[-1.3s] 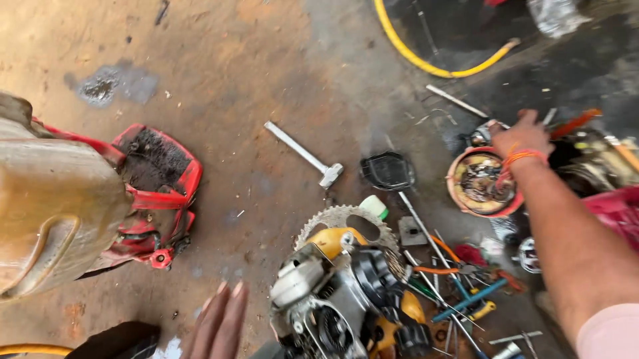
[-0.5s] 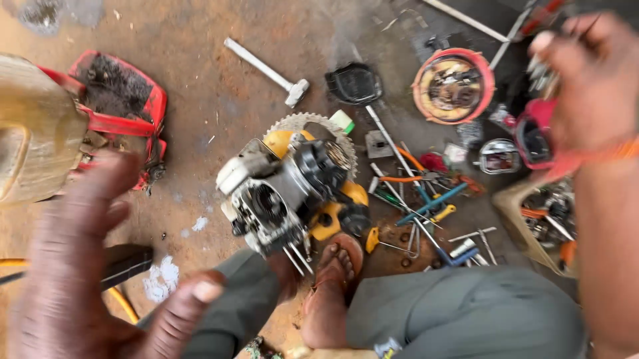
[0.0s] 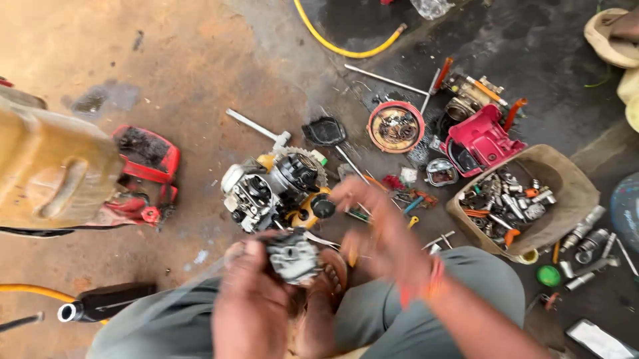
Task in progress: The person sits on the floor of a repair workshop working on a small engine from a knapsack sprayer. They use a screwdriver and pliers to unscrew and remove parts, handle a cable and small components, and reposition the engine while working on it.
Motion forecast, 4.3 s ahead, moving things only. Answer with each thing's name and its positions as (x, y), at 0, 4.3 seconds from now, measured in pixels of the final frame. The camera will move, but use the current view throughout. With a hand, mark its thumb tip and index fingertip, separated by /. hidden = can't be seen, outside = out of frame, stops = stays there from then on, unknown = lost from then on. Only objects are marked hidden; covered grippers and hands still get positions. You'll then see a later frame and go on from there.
left hand: (250, 247)/(271, 234) (285, 251)/(304, 257)

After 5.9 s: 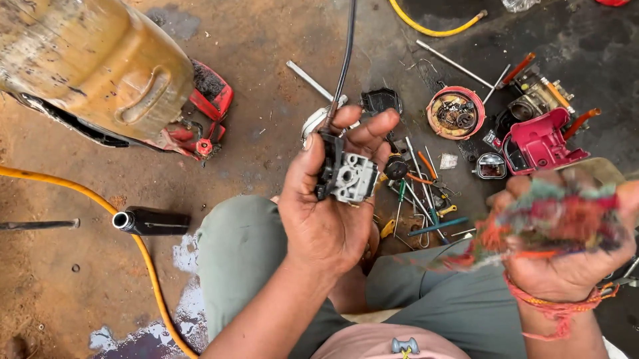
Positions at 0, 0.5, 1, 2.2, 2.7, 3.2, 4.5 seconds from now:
carburetor with black throttle cable: (345, 175) (371, 192) (355, 170) (282, 165) (322, 169) (294, 203) (320, 229)
multicoloured thread rag: (549, 221) (370, 177) (401, 194) (461, 174) stops
left hand: (319, 144)/(364, 120) (348, 156)/(382, 149) (329, 156)/(330, 147) (254, 133)/(271, 130) (288, 153)/(289, 142) (276, 173)/(275, 167) (286, 195)/(328, 189)
right hand: (631, 212)/(574, 228) (403, 201)/(407, 177) (452, 199)/(460, 193) (446, 201)/(454, 186) (446, 195)/(427, 183) (391, 255)/(390, 234) (402, 227)/(403, 212)

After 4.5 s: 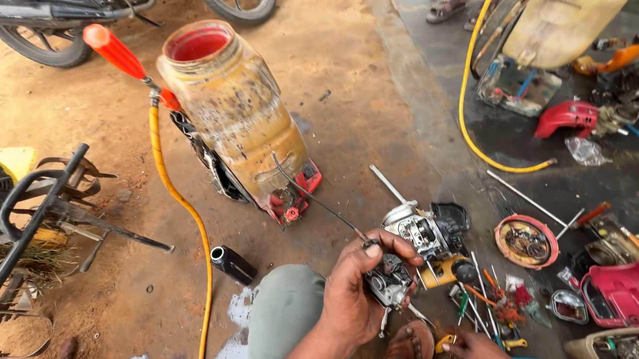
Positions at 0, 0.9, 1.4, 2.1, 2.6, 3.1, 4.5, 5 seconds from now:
carburetor with black throttle cable: (387, 279) (400, 280) (412, 280) (417, 284) (414, 273) (433, 280) (480, 344) hidden
left hand: (368, 245)/(399, 251) (381, 234)/(411, 256) (421, 266)/(416, 255) (418, 258)/(421, 266) (444, 285)/(418, 261) (464, 300)/(448, 262) (478, 345)/(493, 347) unknown
right hand: (445, 343)/(448, 326) (441, 341)/(442, 326) (441, 340)/(443, 323) (440, 342)/(446, 327) (439, 343)/(443, 329) (466, 325)/(459, 294) (531, 235)/(500, 222) outside

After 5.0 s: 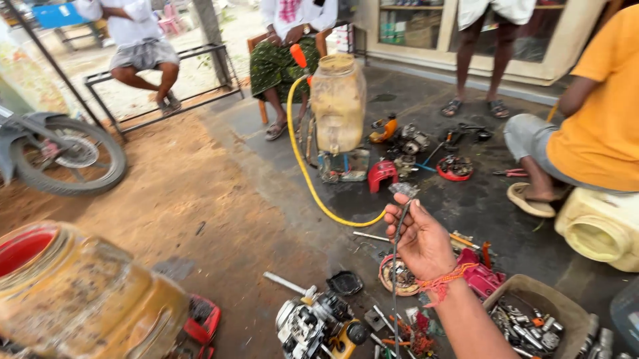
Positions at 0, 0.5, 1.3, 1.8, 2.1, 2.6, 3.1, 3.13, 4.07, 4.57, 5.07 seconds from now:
carburetor with black throttle cable: hidden hidden outside outside outside outside (318, 347) (317, 347) (344, 345) (345, 355) outside
green-handled screwdriver: outside outside outside outside outside outside (395, 358) (396, 357) (438, 322) (409, 325) (396, 320)
right hand: (417, 201)/(399, 197) (448, 207)/(438, 207) (457, 210)/(452, 209) (429, 270)/(425, 263) outside (398, 319)/(398, 314) outside/(382, 343) outside/(384, 342) (480, 313)/(479, 303) (440, 323)/(441, 298) (429, 318)/(433, 294)

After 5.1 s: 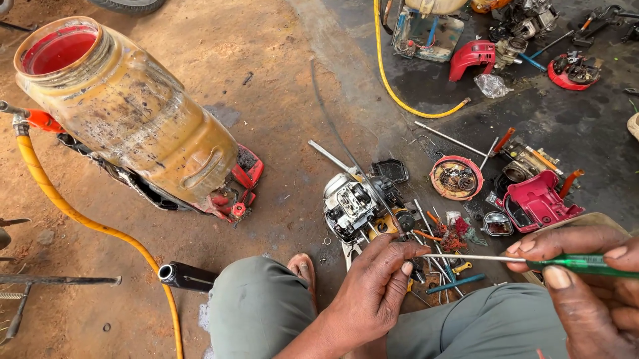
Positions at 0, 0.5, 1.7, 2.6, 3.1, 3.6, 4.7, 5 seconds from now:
carburetor with black throttle cable: (411, 261) (410, 263) (399, 259) (432, 289) (423, 285) (400, 282) (382, 273) (376, 281)
green-handled screwdriver: (549, 262) (545, 248) (536, 259) (555, 267) (553, 221) (400, 291) stops
left hand: (409, 265)/(422, 250) (410, 267)/(424, 261) (400, 266)/(414, 255) (428, 287)/(445, 270) (428, 301)/(436, 253) (433, 295)/(392, 261) (376, 278)/(371, 245) (344, 263)/(352, 250)
right hand: (559, 259)/(595, 237) (565, 253)/(609, 225) (533, 259)/(575, 247) (580, 266)/(615, 234) (563, 218)/(606, 186) (423, 269)/(422, 235) (446, 239)/(448, 236) (418, 242)/(423, 234)

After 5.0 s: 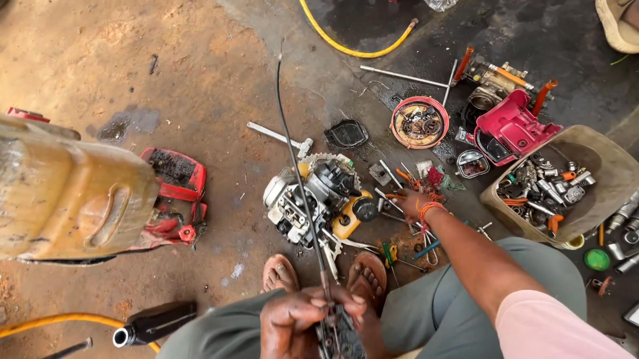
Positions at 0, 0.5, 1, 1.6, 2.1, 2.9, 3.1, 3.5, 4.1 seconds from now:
carburetor with black throttle cable: (339, 333) (328, 306) (333, 312) (320, 283) (327, 251) (486, 308) (482, 316) (469, 321) (473, 323)
multicoloured thread rag: (432, 179) (420, 182) (424, 190) (484, 217) (444, 294) (411, 221) stops
orange-handled pliers: (404, 185) (404, 211) (443, 223) (492, 283) (489, 354) (521, 333) (514, 330) (515, 331) (516, 322)
left hand: (296, 322)/(303, 299) (274, 298)/(301, 287) (342, 339)/(324, 278) (332, 275)/(334, 260) (346, 260)/(346, 257) (489, 330)/(477, 249) (479, 340)/(488, 261) (467, 344)/(487, 277) (471, 345)/(487, 276)
right hand: (394, 202)/(397, 191) (417, 205)/(417, 208) (446, 237)/(442, 244) (502, 291)/(467, 271) outside outside/(518, 353) outside/(510, 351) outside/(505, 347) (517, 358)/(517, 340)

